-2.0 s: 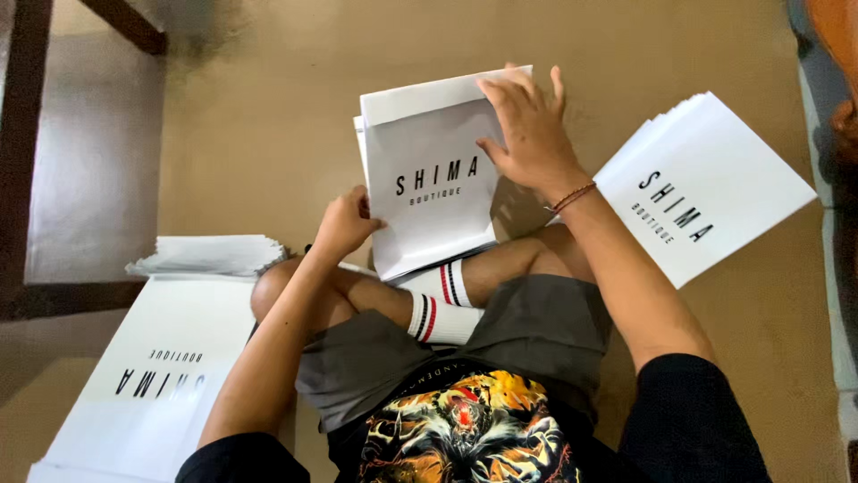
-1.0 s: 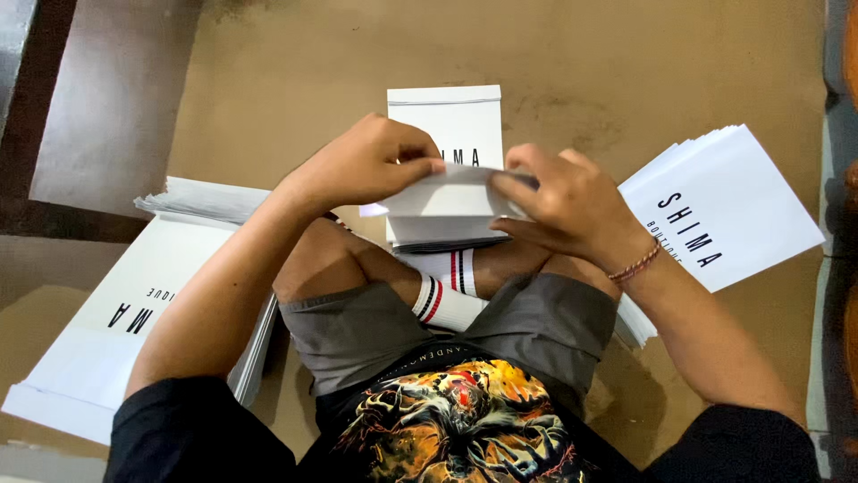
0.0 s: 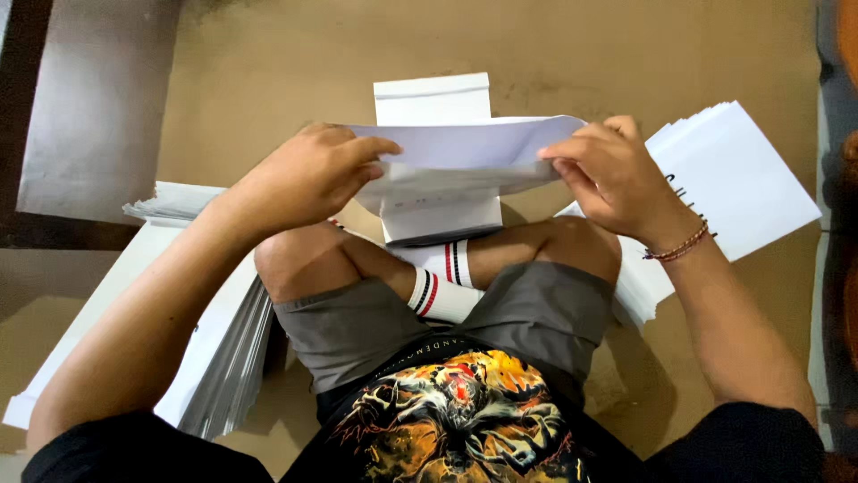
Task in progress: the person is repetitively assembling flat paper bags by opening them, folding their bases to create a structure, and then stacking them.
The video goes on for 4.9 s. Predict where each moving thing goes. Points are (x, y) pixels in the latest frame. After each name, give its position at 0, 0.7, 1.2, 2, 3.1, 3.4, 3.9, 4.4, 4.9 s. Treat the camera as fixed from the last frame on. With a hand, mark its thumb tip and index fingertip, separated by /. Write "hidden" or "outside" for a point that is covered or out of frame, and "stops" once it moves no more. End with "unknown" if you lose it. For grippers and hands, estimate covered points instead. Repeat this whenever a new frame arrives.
white SHIMA paper bag: (456, 164) (461, 144) (423, 147) (483, 162) (582, 137) (522, 142) (462, 123) (460, 115) (471, 163)
left hand: (377, 169)/(393, 153) (418, 196)/(404, 191) (405, 178)/(401, 172) (456, 231)/(462, 198) (517, 171)/(513, 159) (435, 111)/(432, 109) (400, 142)/(416, 169) (461, 200)/(452, 165) (477, 155)/(426, 184)
right hand: (555, 166)/(543, 158) (437, 195)/(432, 180) (482, 168)/(500, 172) (522, 200)/(533, 179) (514, 171)/(536, 166) (572, 157)/(598, 163) (503, 208)/(531, 111) (473, 186)/(517, 141) (487, 159)/(527, 181)

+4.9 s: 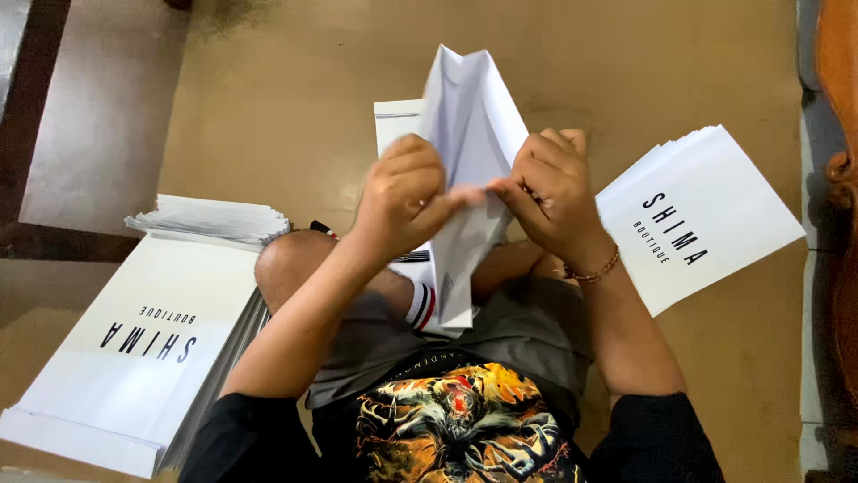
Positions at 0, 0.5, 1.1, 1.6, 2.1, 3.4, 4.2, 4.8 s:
white SHIMA paper bag: (469, 181) (506, 184) (563, 185) (714, 195) (678, 231) (693, 218) stops
white SHIMA paper bag: (398, 126) (398, 126) (398, 126) (398, 126) (456, 175) (359, 185) (453, 179) (471, 164)
left hand: (476, 174)/(426, 201) (484, 270)/(500, 184) (378, 136)/(356, 153) (417, 153)/(411, 136) (390, 209)/(366, 190) (409, 160)/(420, 134) (381, 187)/(400, 165) (394, 217)/(381, 209)
right hand: (485, 178)/(523, 199) (483, 208)/(492, 156) (615, 206)/(636, 129) (761, 240)/(814, 234) (695, 258)/(752, 260) (483, 197)/(489, 197) (545, 181)/(531, 173) (511, 202)/(522, 195)

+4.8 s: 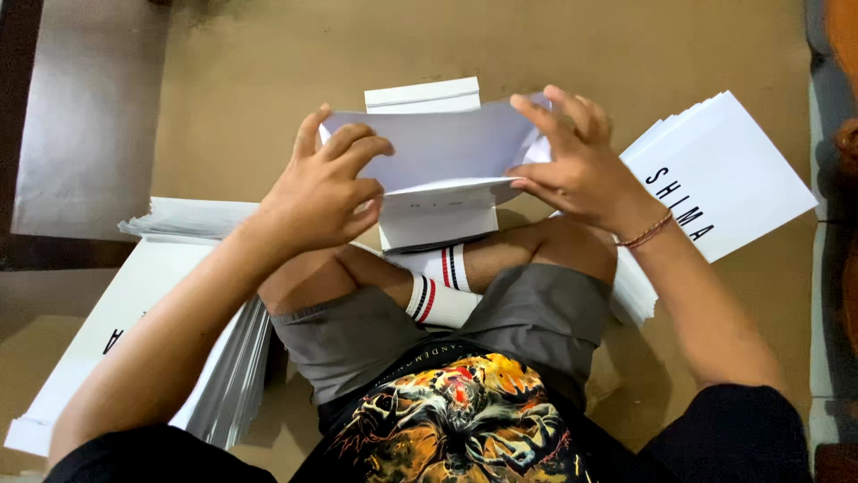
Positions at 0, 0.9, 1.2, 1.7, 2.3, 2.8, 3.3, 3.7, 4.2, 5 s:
white SHIMA paper bag: (442, 161) (463, 136) (460, 136) (485, 130) (595, 141) (489, 124) (447, 175) (440, 155) (500, 210) (586, 148)
left hand: (388, 207)/(374, 200) (403, 139)/(419, 185) (459, 169)/(447, 176) (502, 183)/(444, 178) (517, 183)/(497, 177) (469, 149)/(483, 150) (437, 228)/(441, 183) (449, 153)/(406, 190) (453, 162)/(459, 142) (360, 106)/(324, 100)
right hand: (506, 186)/(517, 178) (474, 242)/(508, 200) (501, 177)/(494, 183) (480, 176)/(552, 178) (540, 166)/(567, 175) (484, 178)/(522, 203) (472, 200)/(510, 152) (464, 185)/(502, 201) (500, 181)/(498, 146) (585, 154)/(596, 121)

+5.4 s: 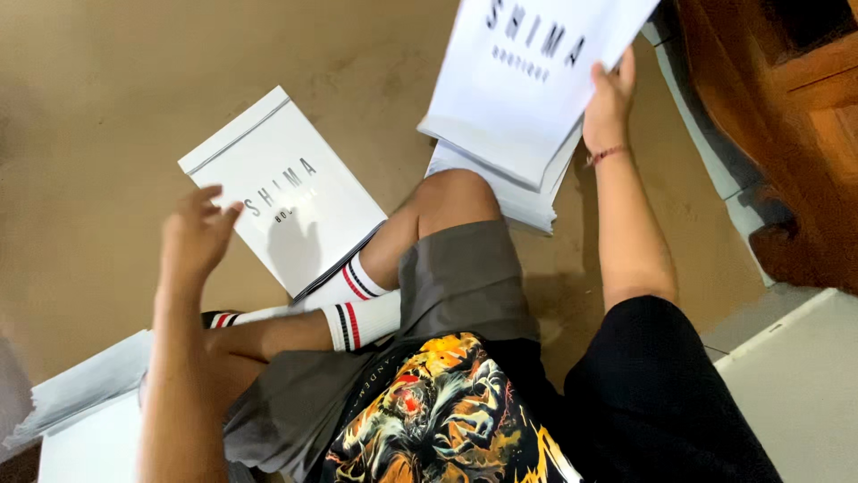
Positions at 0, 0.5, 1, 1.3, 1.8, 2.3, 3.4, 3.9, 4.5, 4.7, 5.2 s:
white SHIMA paper bag: (530, 54) (532, 98) (524, 95) stops
white SHIMA paper bag: (284, 192) (286, 190) (303, 171) (278, 205) (248, 236) (261, 228) (256, 219) (215, 221) (146, 210) (214, 227) (225, 198)
left hand: (234, 203)/(224, 189) (280, 237)/(239, 238) (263, 235)/(246, 233) (240, 263)/(234, 237) (183, 235)/(188, 227) (213, 282)/(226, 272) (214, 291)/(205, 286) (194, 291)/(191, 301) (102, 265)/(148, 283) (146, 268)/(179, 295) (208, 236)/(209, 288)
right hand: (592, 58)/(615, 26) (570, 124)/(591, 100) (482, 91)/(517, 43) (306, 150)/(255, 105) (302, 185)/(287, 194) (296, 250)/(310, 229) (338, 188)/(319, 176) (257, 212)/(263, 220) (224, 253)/(144, 115) (258, 306)/(221, 239) (220, 221)/(287, 220)

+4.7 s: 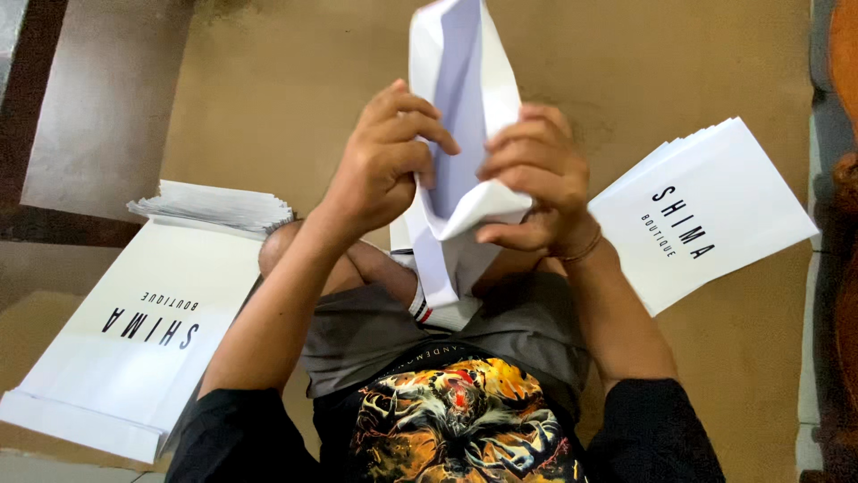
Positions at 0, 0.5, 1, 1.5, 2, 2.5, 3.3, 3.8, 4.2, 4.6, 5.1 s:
white SHIMA paper bag: (463, 161) (493, 144) (569, 133) (540, 161) (498, 139) (496, 150) (573, 209) (603, 161) (738, 177) (682, 222) (690, 215)
white SHIMA paper bag: (399, 236) (399, 236) (399, 236) (399, 236) (399, 236) (399, 236) (399, 236) (399, 236) (399, 236) (399, 236) (457, 154)
left hand: (403, 158)/(414, 191) (484, 166)/(438, 201) (481, 131)/(502, 105) (436, 98)/(428, 90) (425, 144)/(437, 177) (484, 151)/(441, 181) (506, 201)/(510, 193) (359, 91)/(359, 129) (427, 120)/(430, 107) (404, 190)/(362, 178) (387, 204)/(352, 179)
right hand: (472, 237)/(476, 173) (501, 161)/(527, 191) (525, 157)/(520, 149) (576, 157)/(610, 170) (501, 213)/(515, 147) (494, 184)/(518, 193) (564, 180)/(563, 177) (594, 193)/(625, 144) (754, 225)/(806, 210) (673, 276)/(711, 270) (561, 181)/(577, 157)

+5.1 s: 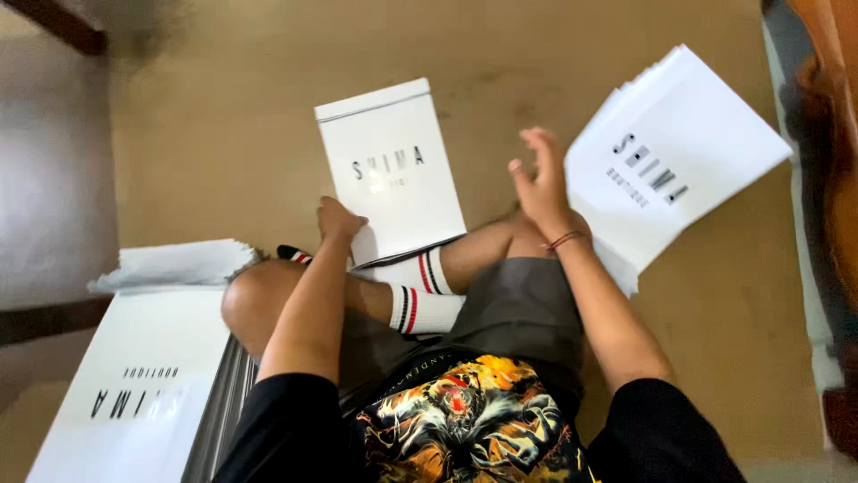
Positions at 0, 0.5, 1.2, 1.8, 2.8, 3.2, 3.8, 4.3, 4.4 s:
white SHIMA paper bag: (390, 170) (291, 192) (363, 235) (377, 233) (385, 210) (361, 201) (366, 135) (419, 185) (420, 178)
left hand: (362, 218)/(321, 201) (358, 205)/(341, 206) (356, 205)/(353, 198) (351, 177)/(359, 152) (371, 245)/(358, 217) (358, 236)/(343, 237) (298, 170)/(325, 198) (399, 261)/(396, 210) (411, 208)/(384, 224)
right hand: (522, 159)/(532, 131) (454, 108)/(465, 22) (469, 167)/(432, 176) (437, 262)/(446, 250) (473, 200)/(483, 186) (433, 202)/(435, 204) (442, 178)/(471, 22) (446, 229)/(455, 195) (442, 201)/(455, 201)

